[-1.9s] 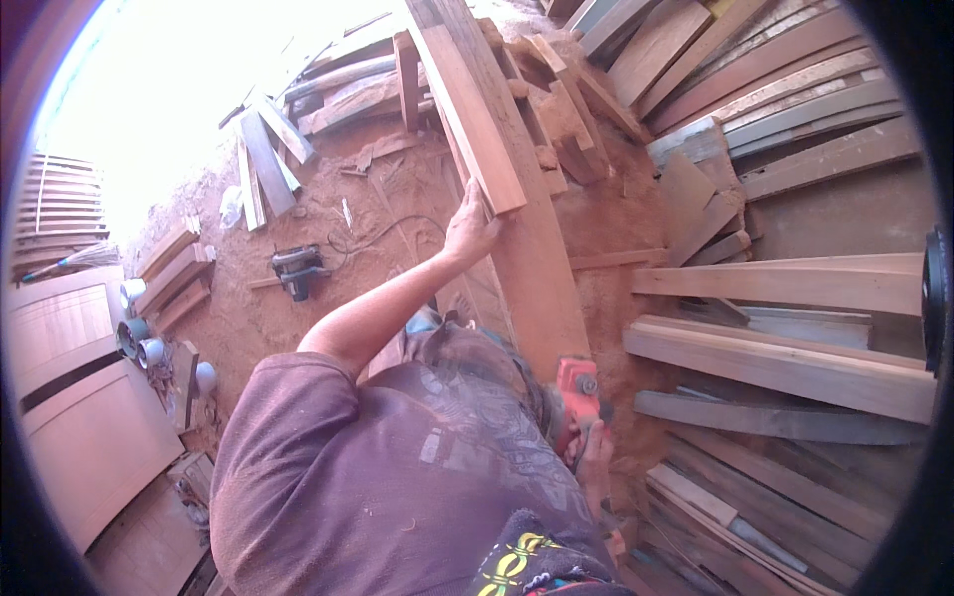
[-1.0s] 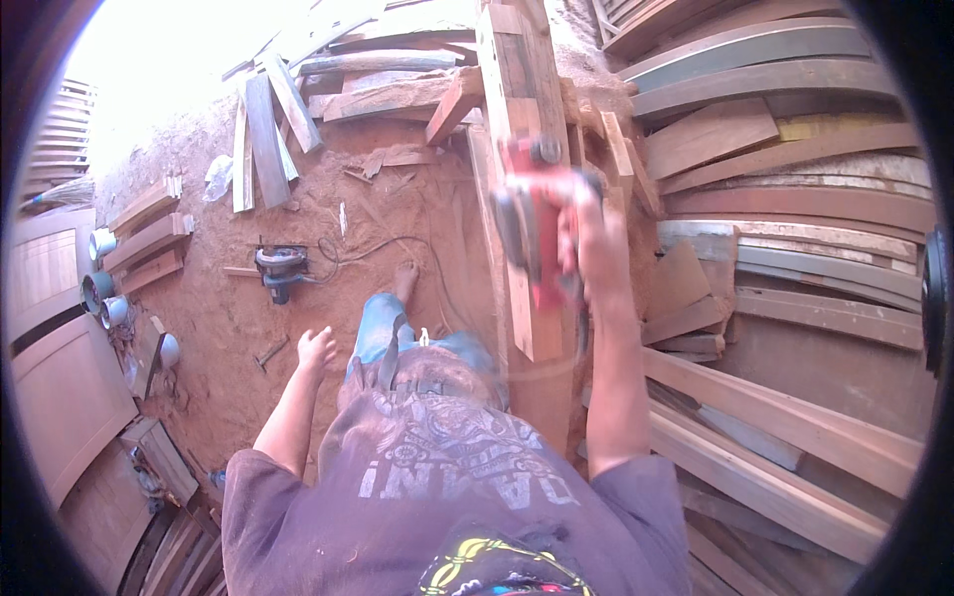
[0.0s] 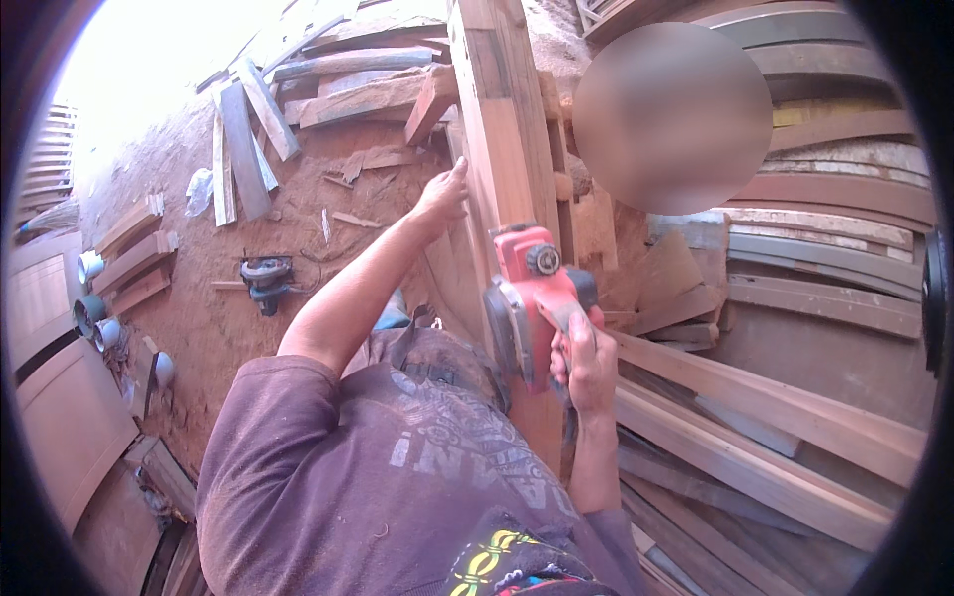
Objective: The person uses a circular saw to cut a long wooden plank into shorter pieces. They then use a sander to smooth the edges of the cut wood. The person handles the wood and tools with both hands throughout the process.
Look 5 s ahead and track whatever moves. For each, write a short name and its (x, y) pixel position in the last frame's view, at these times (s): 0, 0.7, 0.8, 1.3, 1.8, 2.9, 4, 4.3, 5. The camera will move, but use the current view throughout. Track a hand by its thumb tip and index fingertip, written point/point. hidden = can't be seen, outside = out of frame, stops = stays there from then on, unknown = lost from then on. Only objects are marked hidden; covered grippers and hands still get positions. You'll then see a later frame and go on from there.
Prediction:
red electric hand planer: (534, 302) (494, 46) (500, 90) (542, 328) (492, 19) (528, 222) (541, 350) (517, 192) (517, 184)
short reddish wooden plank: (510, 213) (492, 159) (505, 191) (512, 198) (508, 186) (517, 225) stops
left hand: (463, 162)/(461, 174) (483, 169)/(481, 187) (484, 168)/(481, 186) (476, 158)/(473, 183) (488, 181)/(484, 202) (345, 240)/(347, 244) (337, 280)/(338, 283) (331, 254)/(335, 257) (311, 270)/(314, 272)
right hand: (575, 315)/(556, 348) outside/(507, 23) (536, 41)/(523, 82) (584, 360)/(563, 388) outside (579, 224)/(559, 270) (582, 380)/(563, 408) (568, 183)/(552, 228) (564, 166)/(552, 215)

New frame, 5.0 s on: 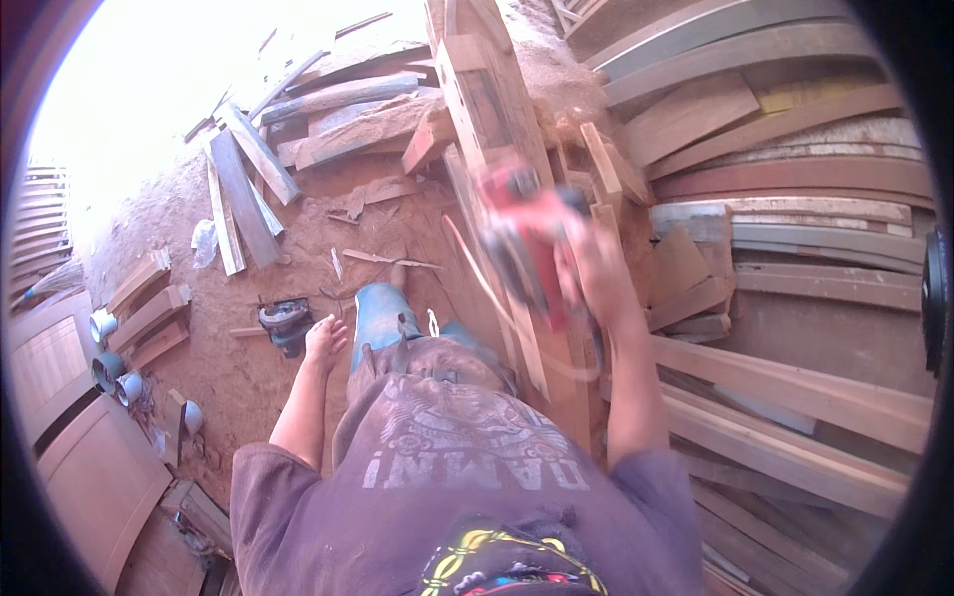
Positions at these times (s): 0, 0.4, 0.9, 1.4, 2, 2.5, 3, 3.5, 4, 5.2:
red electric hand planer: (529, 238) (557, 365) (497, 115) (574, 427) (527, 224) (492, 93) (563, 376) (481, 83) (551, 290) (499, 136)
short reddish wooden plank: (529, 283) (529, 283) (529, 283) (529, 283) (536, 301) (520, 241) (521, 252) (514, 223) (515, 210) (524, 254)
left hand: (330, 314)/(333, 315) (357, 326)/(359, 327) (339, 304)/(343, 303) (357, 313)/(357, 316) (468, 186)/(484, 202) (480, 186)/(479, 204) (473, 174)/(474, 195) (491, 193)/(490, 214) (477, 180)/(477, 201) (479, 187)/(477, 208)
right hand: (573, 217)/(565, 264) (598, 381)/(583, 411) (517, 47)/(493, 82) (601, 452)/(587, 475) (573, 216)/(560, 264) (521, 33)/(501, 71) (604, 405)/(588, 432) (509, 22)/(499, 61) (604, 298)/(588, 335) (537, 83)/(530, 131)

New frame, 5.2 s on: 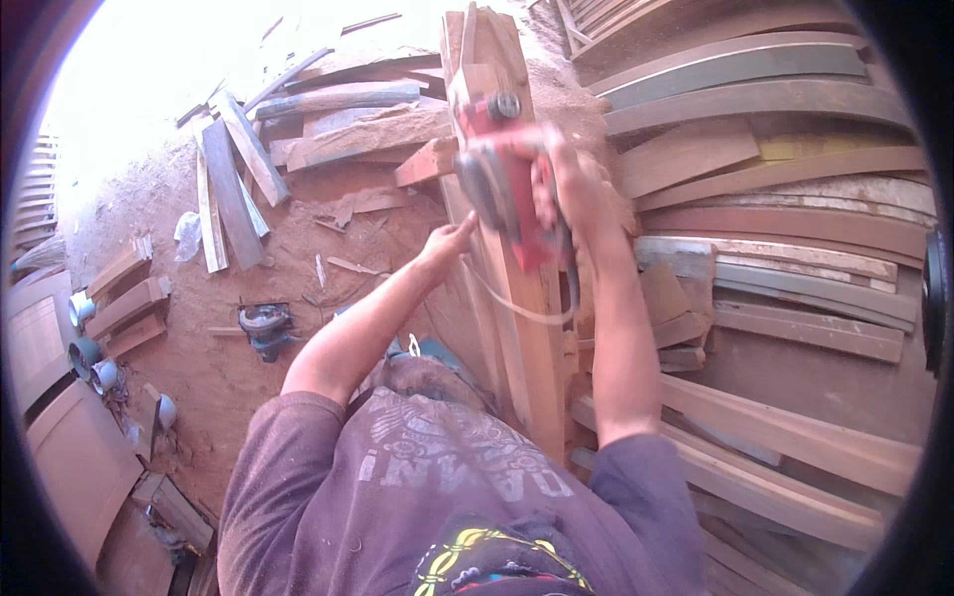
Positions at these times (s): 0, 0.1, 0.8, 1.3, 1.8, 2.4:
red electric hand planer: (507, 179) (523, 269) (516, 250) (497, 141) (552, 430) (522, 202)
short reddish wooden plank: (519, 298) (522, 324) (528, 337) (520, 293) (510, 289) (521, 305)
left hand: (473, 214)/(469, 232) (475, 210)/(469, 226) (476, 220)/(476, 238) (477, 217)/(470, 237) (461, 199)/(453, 217) (468, 229)/(466, 245)
right hand: (554, 128)/(539, 176) (575, 254)/(560, 297) (569, 229)/(551, 274) (535, 79)/(522, 123) (585, 458)/(566, 480) (566, 176)/(549, 226)

